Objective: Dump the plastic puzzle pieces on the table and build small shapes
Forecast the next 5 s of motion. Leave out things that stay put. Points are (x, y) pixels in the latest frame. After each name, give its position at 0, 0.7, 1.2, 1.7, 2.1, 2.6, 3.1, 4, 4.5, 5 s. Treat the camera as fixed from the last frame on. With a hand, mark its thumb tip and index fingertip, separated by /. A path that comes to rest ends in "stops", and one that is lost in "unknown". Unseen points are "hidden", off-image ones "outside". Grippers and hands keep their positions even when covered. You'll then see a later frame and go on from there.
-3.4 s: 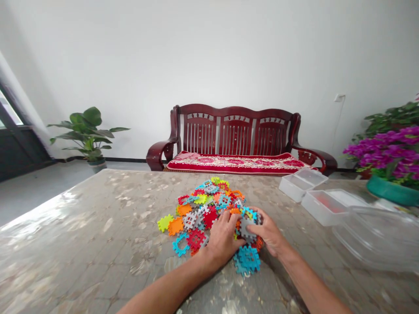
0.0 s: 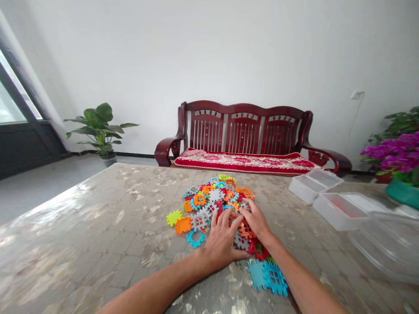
pile of colorful plastic puzzle pieces: (216, 214) (214, 213) (214, 213) (214, 213) (214, 209) (217, 208) (215, 205) (210, 206) (212, 205) (205, 204)
handful of orange and gray puzzle pieces: (240, 222) (249, 211) (211, 191) hidden hidden hidden hidden hidden hidden hidden
handful of gray and red puzzle pieces: hidden hidden hidden hidden (237, 224) (243, 220) (240, 215) (224, 198) hidden hidden
left hand: (250, 261)/(244, 217) (253, 223)/(252, 201) (211, 201)/(210, 186) (201, 196)/(193, 186) (229, 263)/(232, 221) (234, 247)/(241, 232) (237, 234)/(238, 230) (225, 199)/(226, 194) (210, 203)/(211, 192) (231, 229)/(232, 228)
right hand: (241, 208)/(241, 202) (251, 196)/(251, 201) (215, 182)/(213, 186) (229, 196)/(227, 189) (253, 272)/(243, 221) (251, 230)/(245, 209) (243, 226)/(240, 202) (222, 194)/(220, 189) (242, 213)/(237, 203) (267, 255)/(248, 223)

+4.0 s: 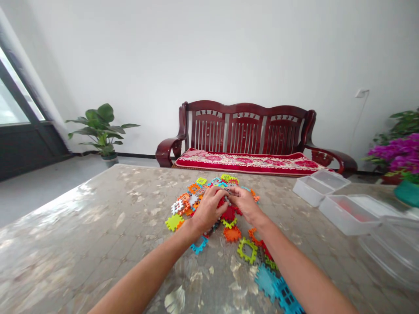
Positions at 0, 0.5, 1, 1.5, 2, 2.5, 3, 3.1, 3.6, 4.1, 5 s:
handful of red and lime puzzle pieces: (267, 254) (267, 254) (272, 250) (265, 233) (267, 226) (272, 225) (271, 230) (270, 230) (255, 211) (215, 188) hidden
lime green puzzle frame: (247, 250) (247, 250) (247, 250) (247, 250) (238, 225) (237, 217) (236, 222) (235, 219) (206, 195) (193, 196) (176, 205)
left hand: (228, 201)/(229, 196) (212, 206)/(213, 194) (234, 233)/(235, 231) (251, 265)/(252, 236) (239, 230)/(243, 224) (234, 222)/(235, 212) (229, 224)/(238, 222) (227, 222)/(238, 221) (204, 199)/(212, 194) (190, 200)/(197, 191) (227, 247)/(233, 232)
right hand: (224, 197)/(222, 191) (246, 216)/(240, 205) (272, 260)/(251, 226) (265, 252)/(255, 216) (265, 229)/(257, 222) (275, 228)/(265, 216) (272, 232)/(268, 224) (271, 234)/(267, 226) (255, 212)/(251, 206) (216, 192)/(218, 180) (251, 223)/(251, 215)

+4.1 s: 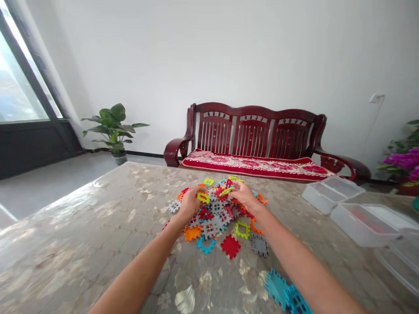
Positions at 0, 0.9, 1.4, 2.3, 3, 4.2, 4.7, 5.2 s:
pile of colorful plastic puzzle pieces: (213, 214) (213, 214) (213, 214) (214, 206) (212, 204) (212, 204) (212, 204) (211, 208)
bunch of blue puzzle pieces: (287, 294) (287, 294) (287, 294) (287, 294) (287, 294) (274, 286) (257, 210) (246, 209)
lime green puzzle frame: (203, 197) (188, 203) stops
solid red puzzle piece: (230, 246) (232, 244) (233, 244) (200, 209) (197, 206) stops
orange puzzle frame with gray piece: (257, 227) (258, 226) (259, 242) (246, 229) (250, 217) hidden hidden hidden
left hand: (198, 201)/(205, 192) (236, 250)/(242, 236) (231, 250)/(239, 244) (216, 252)/(218, 222) (215, 233)/(216, 215) (211, 230)/(215, 216) (207, 227)/(215, 217) (175, 200)/(173, 192)
right hand: (225, 194)/(226, 182) (259, 227)/(259, 219) (259, 244)/(258, 236) (246, 241)/(243, 225) (244, 225)/(243, 214) (291, 309)/(261, 273) (253, 215)/(251, 202) (239, 178)/(238, 175)

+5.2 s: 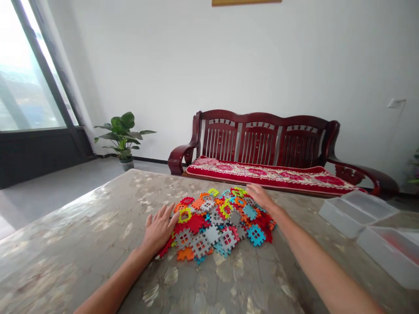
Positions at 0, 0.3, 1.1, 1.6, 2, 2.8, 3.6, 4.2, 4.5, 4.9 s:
pile of colorful plastic puzzle pieces: (215, 223) (213, 226) (227, 237) (227, 233) (227, 237) (234, 241) (233, 243) (235, 241) (237, 237) (233, 237)
left hand: (176, 214)/(175, 204) (187, 205)/(188, 196) (218, 196)/(220, 193) (201, 201)/(204, 198) (208, 201)/(210, 197) (213, 194)/(216, 192) (210, 190)/(212, 188) (208, 211)/(202, 206) (209, 202)/(207, 200) (192, 206)/(194, 205)
right hand: (247, 189)/(245, 186) (232, 186)/(233, 185) (248, 200)/(246, 198) (271, 215)/(266, 212) (268, 217)/(263, 213) (280, 212)/(272, 209) (286, 212)/(277, 210) (286, 223)/(275, 217) (286, 221)/(276, 215) (299, 222)/(286, 217)

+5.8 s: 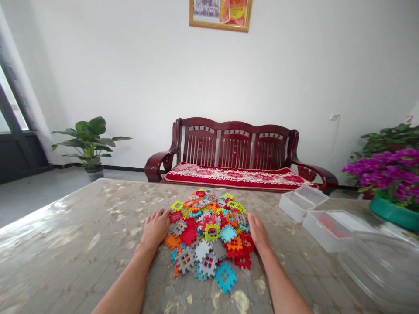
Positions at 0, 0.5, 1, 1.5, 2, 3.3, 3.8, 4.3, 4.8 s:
lime green puzzle frame: (240, 208) (240, 208) (240, 208) (239, 209) (251, 208) (264, 211) stops
lime green puzzle frame: hidden hidden hidden hidden (236, 207) (233, 206) (235, 207) (251, 211) hidden
right hand: (250, 215)/(244, 214) (239, 219)/(237, 213) (239, 220)/(234, 214) (240, 214)/(243, 203) (250, 211)/(254, 205) (241, 212)/(230, 204) (240, 212)/(235, 210) (258, 215)/(252, 209) (242, 212)/(242, 206)

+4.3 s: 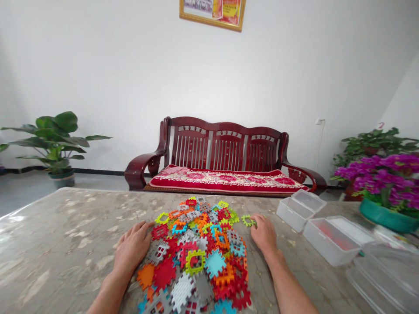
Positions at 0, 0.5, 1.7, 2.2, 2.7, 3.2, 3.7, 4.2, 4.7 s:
solid lime green puzzle piece: (233, 216) (233, 216) (237, 216) (237, 216) (260, 215) (264, 220) stops
lime green puzzle frame: hidden hidden hidden hidden (232, 217) (232, 217) (232, 218) (241, 217) (244, 225)
right hand: (257, 226)/(250, 219) (238, 222)/(239, 215) (247, 221)/(242, 218) (238, 221)/(238, 210) (257, 219)/(264, 211) (263, 222)/(270, 215) (237, 224)/(231, 218) (245, 215)/(242, 217) (244, 226)/(240, 214)

